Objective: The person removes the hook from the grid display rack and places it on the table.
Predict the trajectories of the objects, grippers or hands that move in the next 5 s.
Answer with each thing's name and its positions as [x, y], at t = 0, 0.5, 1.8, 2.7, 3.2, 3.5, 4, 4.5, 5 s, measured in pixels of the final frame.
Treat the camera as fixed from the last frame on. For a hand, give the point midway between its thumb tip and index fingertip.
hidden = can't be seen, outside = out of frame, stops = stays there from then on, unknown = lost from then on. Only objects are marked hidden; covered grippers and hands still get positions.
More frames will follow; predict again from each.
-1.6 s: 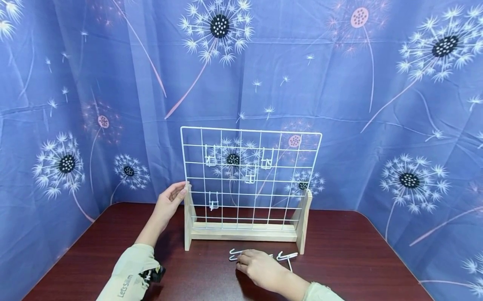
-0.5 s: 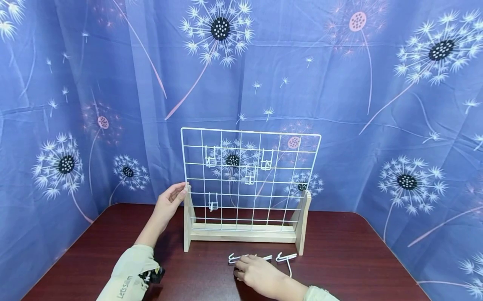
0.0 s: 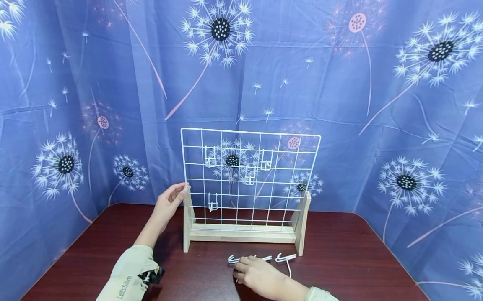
right hand: [240, 278] [237, 267] [269, 193] [271, 166] [268, 163] [269, 163] [270, 161] [273, 162] [272, 169]

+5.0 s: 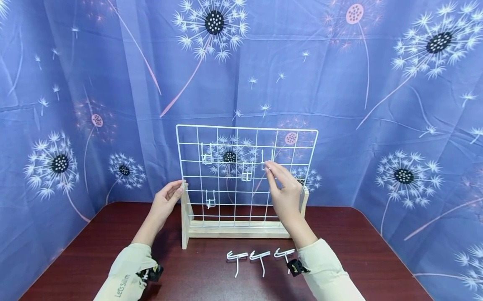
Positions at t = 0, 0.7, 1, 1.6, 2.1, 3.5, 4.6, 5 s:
white metal hook: [266, 162] [268, 172] [264, 178] [258, 188] [249, 197] [226, 220] [215, 232] [214, 236]
right hand: [269, 166] [269, 178] [266, 184] [260, 196] [251, 205] [228, 228] [216, 240] [215, 245]

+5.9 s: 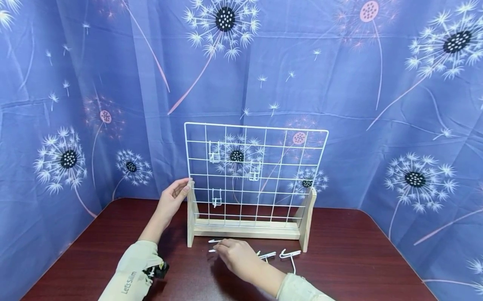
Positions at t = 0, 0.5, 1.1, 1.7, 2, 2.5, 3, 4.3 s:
white metal hook: [217, 244] [217, 249] [217, 250] [218, 254] [217, 255] stops
right hand: [218, 250] [221, 255] [222, 260] [218, 269] [217, 271] [215, 275] [213, 275] [235, 208]

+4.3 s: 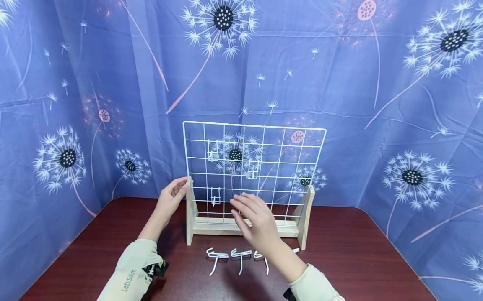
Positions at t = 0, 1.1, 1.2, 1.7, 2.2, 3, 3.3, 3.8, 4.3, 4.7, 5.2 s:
white metal hook: [253, 172] [253, 172] [253, 172] [254, 170] [255, 169] [259, 167] [258, 170] [260, 176] [263, 185] [268, 192] [273, 205]
right hand: [233, 207] [253, 174] [253, 174] [254, 174] [256, 173] [260, 174] [260, 179] [262, 187] [265, 195] [272, 202] [277, 217]

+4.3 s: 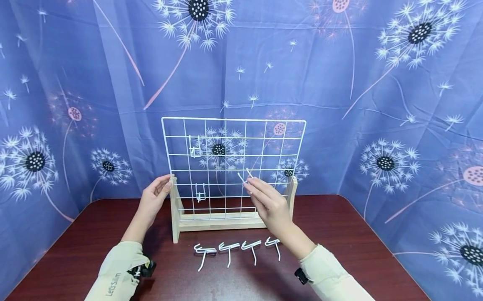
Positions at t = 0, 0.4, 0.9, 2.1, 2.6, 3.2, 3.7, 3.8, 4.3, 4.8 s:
white metal hook: [247, 179] [252, 185] [257, 198] [265, 237] [265, 253] [265, 258] [265, 260] stops
right hand: [249, 189] [256, 196] [261, 210] [273, 248] [271, 264] [272, 270] [273, 273] [269, 269] [247, 240] [222, 214]

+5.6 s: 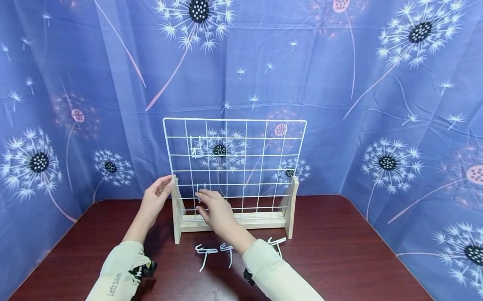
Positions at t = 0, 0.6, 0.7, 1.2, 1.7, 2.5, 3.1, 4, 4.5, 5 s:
white metal hook: [201, 193] [201, 194] [201, 194] [201, 191] [206, 192] [221, 204] [232, 212] [242, 234] [245, 246] [241, 257]
right hand: [199, 201] [199, 201] [199, 200] [200, 198] [207, 201] [225, 214] [236, 224] [248, 247] [251, 260] [251, 271]

